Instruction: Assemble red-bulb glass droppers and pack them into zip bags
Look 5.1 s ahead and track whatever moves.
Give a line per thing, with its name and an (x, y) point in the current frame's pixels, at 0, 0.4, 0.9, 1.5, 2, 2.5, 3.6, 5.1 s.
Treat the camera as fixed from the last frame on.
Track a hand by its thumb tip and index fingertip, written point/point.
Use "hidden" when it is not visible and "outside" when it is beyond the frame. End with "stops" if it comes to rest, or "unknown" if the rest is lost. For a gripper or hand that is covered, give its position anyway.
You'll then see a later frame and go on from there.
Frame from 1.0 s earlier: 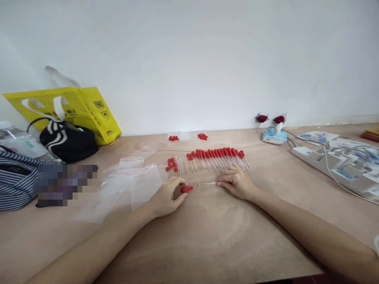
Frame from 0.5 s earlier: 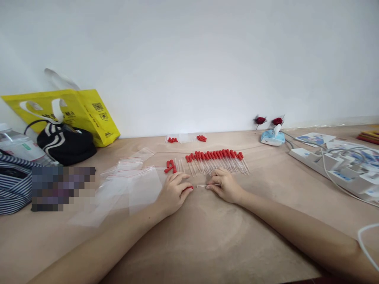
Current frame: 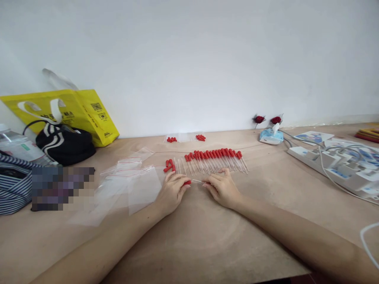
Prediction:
red rubber bulb: (187, 183) (187, 183) (188, 191) (187, 192) (187, 189) (190, 164) hidden (187, 157)
glass dropper tube: (200, 182) (197, 185) (198, 190) (198, 191) (198, 188) (197, 172) hidden (191, 167)
red rubber bulb: hidden hidden hidden hidden hidden hidden (167, 169) (189, 181)
glass dropper tube: hidden hidden hidden hidden hidden hidden (180, 168) (206, 177)
left hand: (188, 184)/(191, 183) (188, 184)/(190, 185) (191, 191)/(193, 193) (193, 193)/(195, 193) (191, 189)/(194, 190) (180, 178)/(176, 163) (173, 170)/(169, 170) (188, 182)/(192, 181)
right hand: (205, 184)/(203, 185) (202, 189)/(199, 190) (204, 191)/(200, 193) (201, 191)/(198, 194) (200, 189)/(197, 191) (200, 177)/(198, 174) (183, 166)/(186, 167) (210, 179)/(208, 178)

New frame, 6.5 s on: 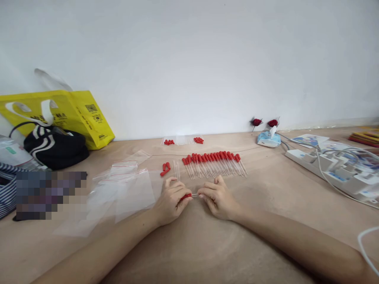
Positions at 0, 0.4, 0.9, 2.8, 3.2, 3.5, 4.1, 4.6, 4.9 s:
red rubber bulb: (187, 196) (187, 195) (184, 189) hidden (184, 161) stops
glass dropper tube: (198, 195) (198, 194) (197, 192) hidden (189, 172) stops
red rubber bulb: (163, 174) (163, 174) (163, 174) (166, 178) (191, 197) (193, 196) (186, 190) (187, 195) (187, 196)
glass dropper tube: hidden hidden (179, 169) (178, 173) (200, 175) (201, 184) (198, 191) (198, 195) (198, 196)
left hand: (190, 197)/(191, 199) (190, 195)/(192, 197) (185, 190)/(189, 191) (165, 179)/(168, 176) (188, 197)/(193, 197) (194, 196)/(197, 196) (190, 190)/(191, 192) (191, 195)/(192, 197) (191, 197)/(192, 198)
right hand: (202, 195)/(197, 198) (201, 194)/(196, 198) (204, 195)/(201, 194) (174, 164)/(179, 168) (202, 175)/(201, 177) (211, 188)/(207, 188) (205, 196)/(201, 196) (203, 196)/(200, 198) (201, 197)/(197, 199)

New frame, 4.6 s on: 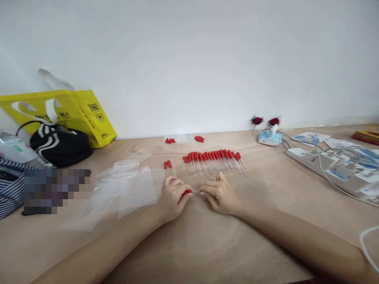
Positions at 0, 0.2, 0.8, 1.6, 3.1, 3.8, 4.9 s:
red rubber bulb: (187, 192) (187, 193) (186, 188) (183, 160) stops
glass dropper tube: (198, 192) (197, 193) (194, 190) hidden (186, 171) stops
red rubber bulb: (165, 165) (165, 165) (165, 165) (165, 165) (184, 186) stops
glass dropper tube: (175, 170) (175, 170) (176, 171) (176, 172) (201, 185) (196, 188) (195, 187)
left hand: (191, 192)/(192, 194) (191, 194)/(192, 196) (186, 187)/(188, 184) (165, 162)/(165, 162) (186, 189)/(188, 190) (188, 188)/(190, 191) (188, 186)/(189, 181)
right hand: (203, 193)/(199, 195) (201, 194)/(197, 196) (196, 193)/(196, 195) (177, 170)/(182, 172) (209, 188)/(205, 189) (204, 193)/(199, 194) (201, 191)/(197, 193)

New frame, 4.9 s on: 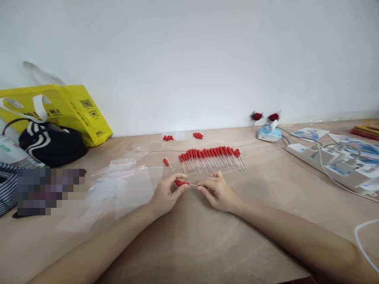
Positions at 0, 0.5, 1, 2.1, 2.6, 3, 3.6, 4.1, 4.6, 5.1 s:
red rubber bulb: (181, 183) (175, 157) (182, 157) stops
glass dropper tube: (194, 185) (179, 176) (184, 170) hidden (184, 170) stops
red rubber bulb: (166, 162) hidden hidden (165, 159) (184, 192) (183, 190) (181, 185) (180, 182) (181, 189) (184, 192)
glass dropper tube: (170, 164) hidden hidden (170, 165) (203, 188) (201, 188) (199, 182) (192, 183) (193, 189) (194, 192)
left hand: (187, 185)/(187, 180) (181, 159)/(175, 154) (186, 155)/(184, 151) (166, 158)/(163, 155) (181, 194)/(181, 193) (186, 194)/(189, 189) (182, 186)/(187, 184) (184, 184)/(186, 184) (185, 189)/(186, 192) (190, 193)/(188, 196)
right hand: (200, 189)/(196, 191) (201, 191)/(196, 184) (202, 190)/(197, 186) (172, 163)/(172, 167) (215, 186)/(218, 187) (209, 193)/(211, 185) (207, 183)/(202, 180) (199, 188)/(195, 188) (200, 191)/(194, 192) (197, 193)/(194, 196)

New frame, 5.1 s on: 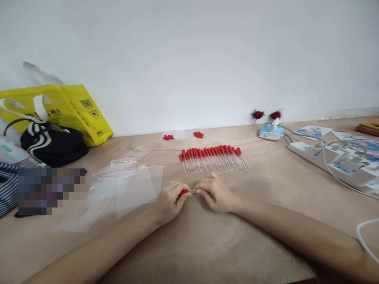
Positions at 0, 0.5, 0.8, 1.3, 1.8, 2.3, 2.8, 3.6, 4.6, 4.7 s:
red rubber bulb: (184, 192) (185, 190) (185, 189) (189, 183) (200, 171) (232, 162) (231, 162) (221, 177) (206, 197) (207, 197)
glass dropper tube: (194, 191) (195, 189) (195, 189) (202, 184) (210, 173) (227, 176) (223, 181) (209, 188) (196, 205) (197, 204)
clear zip bag: (109, 195) (109, 195) (109, 195) (109, 195) (137, 204) (172, 216) (187, 206) (192, 201) (199, 198) (202, 199)
left hand: (190, 192)/(189, 196) (189, 192)/(191, 194) (189, 192)/(194, 191) (167, 182)/(166, 172) unknown
right hand: (198, 192)/(195, 195) (200, 189)/(196, 193) (199, 190)/(196, 192) (205, 185)/(203, 185) (213, 175)/(208, 174) (223, 166)/(230, 146) (224, 168)/(229, 159) (220, 178)/(222, 174) (208, 201)/(209, 196) (209, 201)/(209, 196)

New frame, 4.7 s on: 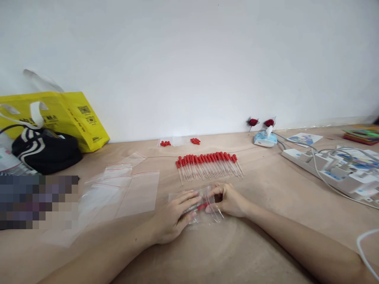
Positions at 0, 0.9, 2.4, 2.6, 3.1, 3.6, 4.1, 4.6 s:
red rubber bulb: (203, 207) (203, 199) stops
glass dropper tube: (192, 214) (191, 205) stops
clear zip bag: (197, 208) (198, 205) (196, 202) (195, 201) (194, 202) (199, 204) stops
red-bulb glass dropper: (204, 163) (206, 162) (212, 188) (208, 192) (199, 196) (201, 198) stops
left hand: (194, 213)/(203, 200) (180, 218)/(193, 205) (181, 219)/(191, 197) (181, 218)/(192, 198) (182, 219)/(194, 200) (181, 219)/(192, 201) (182, 215)/(192, 203) (182, 215)/(191, 203)
right hand: (206, 210)/(206, 204) (200, 154)/(202, 156) (219, 183)/(219, 182) (214, 190)/(215, 187) (206, 188)/(206, 194) (216, 185)/(225, 194) (219, 153)/(219, 151) (218, 144)/(221, 148)

